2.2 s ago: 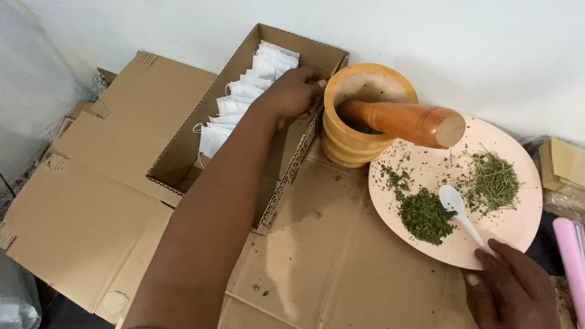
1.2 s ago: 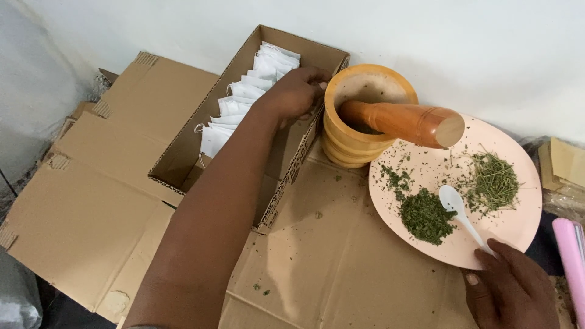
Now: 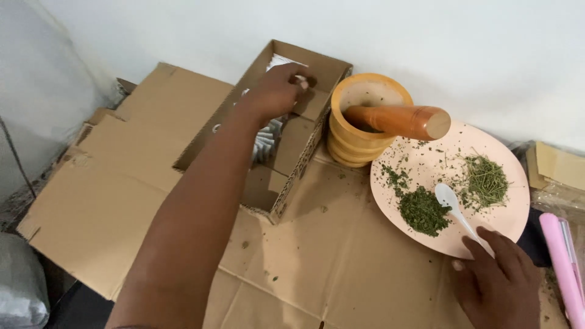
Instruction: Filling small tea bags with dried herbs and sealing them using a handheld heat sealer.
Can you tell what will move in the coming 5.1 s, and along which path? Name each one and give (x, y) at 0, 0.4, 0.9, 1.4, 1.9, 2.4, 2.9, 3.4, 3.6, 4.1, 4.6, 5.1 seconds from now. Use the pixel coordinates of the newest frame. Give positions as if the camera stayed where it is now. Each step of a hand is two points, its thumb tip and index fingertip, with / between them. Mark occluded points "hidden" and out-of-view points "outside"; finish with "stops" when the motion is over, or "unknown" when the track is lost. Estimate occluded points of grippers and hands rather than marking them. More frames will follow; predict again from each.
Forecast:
white filled tea bag: hidden hidden hidden hidden (232, 143) (207, 139) (317, 174) (418, 222) (425, 231) (424, 239) (419, 223) (416, 225)
left hand: (306, 85)/(311, 77) (244, 131)/(245, 117) (238, 157)/(231, 129) (242, 156)/(232, 127) (207, 152)/(216, 116) (204, 163)/(192, 153) (330, 201)/(316, 168) (404, 234)/(414, 221) (415, 249)/(427, 229) (421, 250)/(423, 234) (413, 236)/(418, 222) (415, 234)/(422, 218)
right hand: (460, 261)/(467, 241) (420, 258)/(425, 235) (399, 263)/(406, 238) (395, 265)/(402, 242) (395, 267)/(403, 248) (399, 268)/(401, 247) (417, 268)/(420, 244) (454, 238)/(459, 213) (457, 237)/(454, 226) (454, 239)/(452, 233) (455, 237)/(460, 222) (442, 236)/(444, 233)

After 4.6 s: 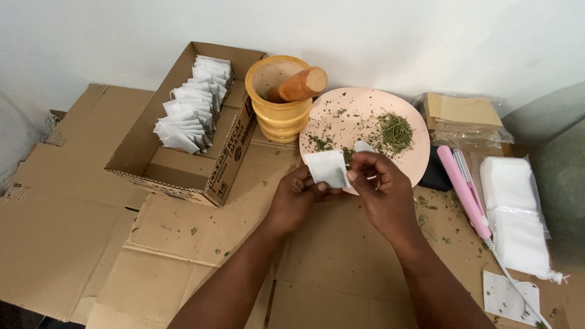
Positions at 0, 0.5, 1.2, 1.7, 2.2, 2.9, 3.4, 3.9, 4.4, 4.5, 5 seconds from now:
white filled tea bag: (327, 169) (326, 171) (332, 179) (330, 190) (324, 183) (326, 184) (329, 186) (332, 189) (335, 200) (336, 201) (338, 204)
pink handheld heat sealer: (464, 190) (464, 190) (464, 190) (464, 190) (464, 190) (462, 180) (465, 181) (460, 168) (370, 194) (370, 194) (364, 195)
left hand: (327, 182)/(330, 170) (327, 179)/(332, 166) (323, 178)/(333, 175) (332, 183)/(334, 182) (323, 176)/(325, 177) (322, 178)/(326, 180) (323, 179)/(326, 185) (327, 182)/(331, 186) (333, 185)/(340, 185) (334, 188)/(340, 187) (336, 187)/(345, 186)
right hand: (352, 171)/(354, 158) (343, 173)/(346, 171) (346, 172)/(347, 167) (342, 177)/(340, 175) (347, 177)/(346, 176) (451, 186)/(457, 171) (458, 195)/(476, 173) (453, 186)/(482, 151) (382, 217)/(384, 182) (379, 216)/(382, 182) (372, 209)/(376, 182)

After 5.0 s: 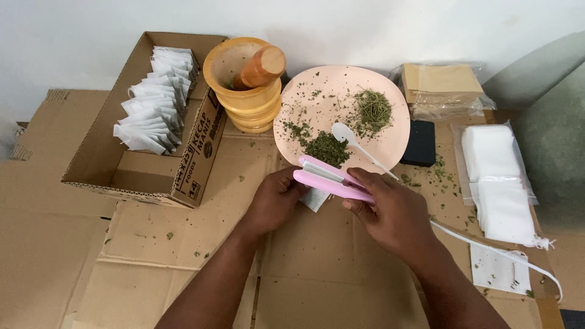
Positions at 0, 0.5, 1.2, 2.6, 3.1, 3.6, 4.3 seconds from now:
left hand: (310, 176)/(320, 174) (312, 176)/(321, 175) (314, 176)/(322, 173) (309, 176)/(310, 158) stops
right hand: (349, 195)/(351, 166) (348, 195)/(350, 169) (348, 193)/(350, 169) (350, 192)/(351, 172) (346, 193)/(349, 176) (345, 190)/(345, 172) (339, 192)/(340, 172)

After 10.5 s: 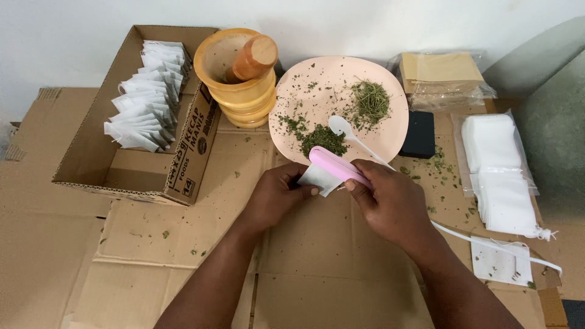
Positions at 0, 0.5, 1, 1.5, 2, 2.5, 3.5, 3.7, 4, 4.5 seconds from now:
white filled tea bag: (320, 178) (319, 178) (319, 178) (317, 170) (316, 169) (319, 173) (300, 165) stops
pink handheld heat sealer: (346, 170) (346, 170) (347, 171) (445, 137) (443, 146) (451, 154) stops
left hand: (319, 188)/(319, 175) (319, 188)/(319, 176) (317, 187)/(317, 174) (314, 183)/(315, 174) (313, 182)/(312, 173) (317, 184)/(317, 172) (289, 164)/(283, 155) (290, 165)/(283, 155) (287, 158)/(280, 153) (282, 154)/(278, 151)
right hand: (351, 181)/(353, 167) (352, 181)/(352, 166) (348, 180)/(351, 157) (440, 145)/(458, 138) (434, 153)/(455, 134) (336, 183)/(333, 178) (330, 182)/(325, 178) (337, 178)/(332, 173) (359, 160)/(360, 153) (409, 83)/(418, 71)

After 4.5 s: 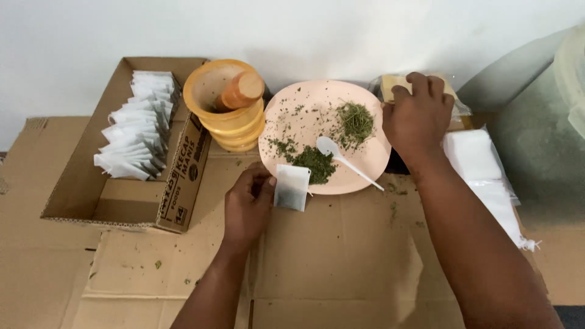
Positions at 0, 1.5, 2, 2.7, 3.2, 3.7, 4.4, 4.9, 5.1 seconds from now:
brown paper sachet: hidden hidden hidden (362, 152) (330, 160) (342, 189) (342, 194) stops
left hand: (272, 178)/(269, 175) (271, 178)/(270, 175) (273, 177)/(270, 176) (312, 198)/(312, 181) (310, 178)/(303, 157) (321, 190)/(322, 170) (323, 190)/(327, 172) (323, 191)/(328, 174) (323, 192)/(330, 176)
right hand: (390, 104)/(397, 93) (374, 96)/(379, 96) (359, 89)/(360, 91) (380, 171)/(381, 169) (355, 199)/(351, 187) (370, 184)/(376, 161) (367, 184)/(370, 165) (366, 183)/(371, 177) (365, 182)/(371, 177)

